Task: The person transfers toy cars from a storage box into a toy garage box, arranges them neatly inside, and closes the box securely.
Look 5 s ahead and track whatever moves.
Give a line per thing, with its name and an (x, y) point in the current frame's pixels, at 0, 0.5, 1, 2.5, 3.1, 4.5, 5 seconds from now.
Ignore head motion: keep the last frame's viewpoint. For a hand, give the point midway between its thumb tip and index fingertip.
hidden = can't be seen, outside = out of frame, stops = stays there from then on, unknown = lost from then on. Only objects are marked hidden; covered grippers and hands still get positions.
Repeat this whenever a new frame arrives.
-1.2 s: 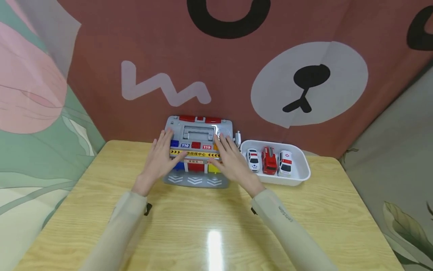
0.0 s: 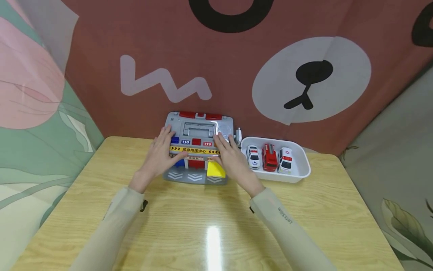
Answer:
right hand: (214, 146) (214, 146) (215, 146) (294, 154) (290, 161) (288, 156) (290, 150)

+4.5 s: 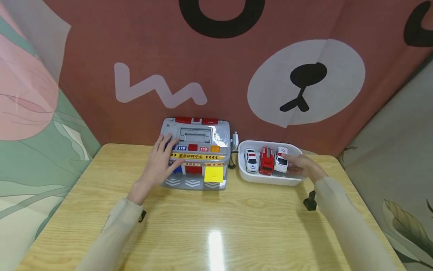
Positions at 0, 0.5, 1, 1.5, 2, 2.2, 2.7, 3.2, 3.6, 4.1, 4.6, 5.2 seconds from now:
white toy ambulance: (281, 160) (282, 154) (281, 155) (273, 156) (261, 164) (259, 166) (242, 181) (227, 191) (217, 195) (214, 192) (212, 189) (212, 186)
right hand: (286, 158) (288, 153) (287, 155) (278, 159) (270, 167) (268, 168) (252, 184) (236, 194) (225, 197) (221, 192) (219, 190) (220, 188)

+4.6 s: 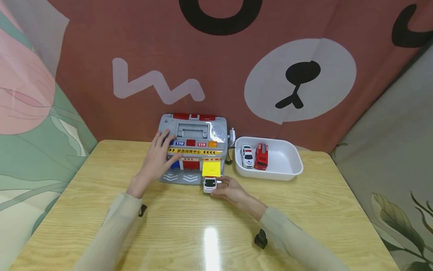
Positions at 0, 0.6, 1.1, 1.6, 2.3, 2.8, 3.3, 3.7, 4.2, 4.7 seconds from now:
right hand: (216, 185) (217, 183) (216, 182) (217, 180) (224, 165) (222, 162) (222, 163) (223, 163) (226, 165) (230, 160)

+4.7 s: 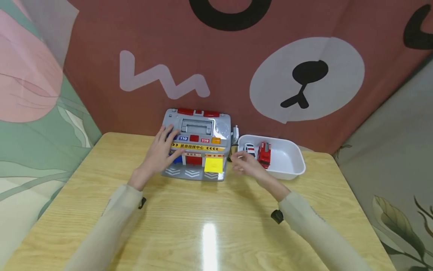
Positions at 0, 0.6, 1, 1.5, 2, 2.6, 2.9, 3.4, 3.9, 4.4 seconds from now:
right hand: (232, 158) (210, 149) (211, 150) (211, 148) (212, 147) (212, 145) (213, 145) (212, 146) (211, 146) (208, 149)

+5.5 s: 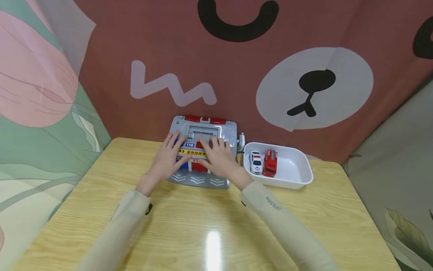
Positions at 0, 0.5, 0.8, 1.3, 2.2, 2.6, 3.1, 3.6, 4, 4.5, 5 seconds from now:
right hand: (199, 148) (199, 149) (200, 149) (199, 149) (199, 149) (199, 149) (200, 149) (204, 151) (210, 150) (217, 150) (227, 150)

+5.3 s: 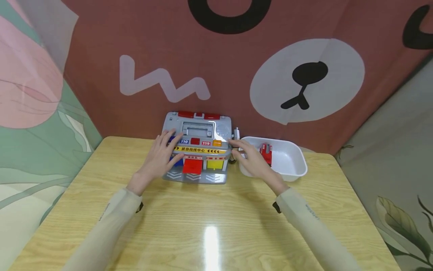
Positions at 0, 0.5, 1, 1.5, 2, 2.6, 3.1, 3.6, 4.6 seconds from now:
red toy fire truck: (266, 155) (266, 155) (266, 155) (266, 155) (265, 157) (268, 156) (273, 150) (273, 149) (252, 174)
right hand: (232, 146) (255, 146) (274, 148) (274, 157) (270, 159) (270, 159) (274, 154) (275, 151) (256, 179)

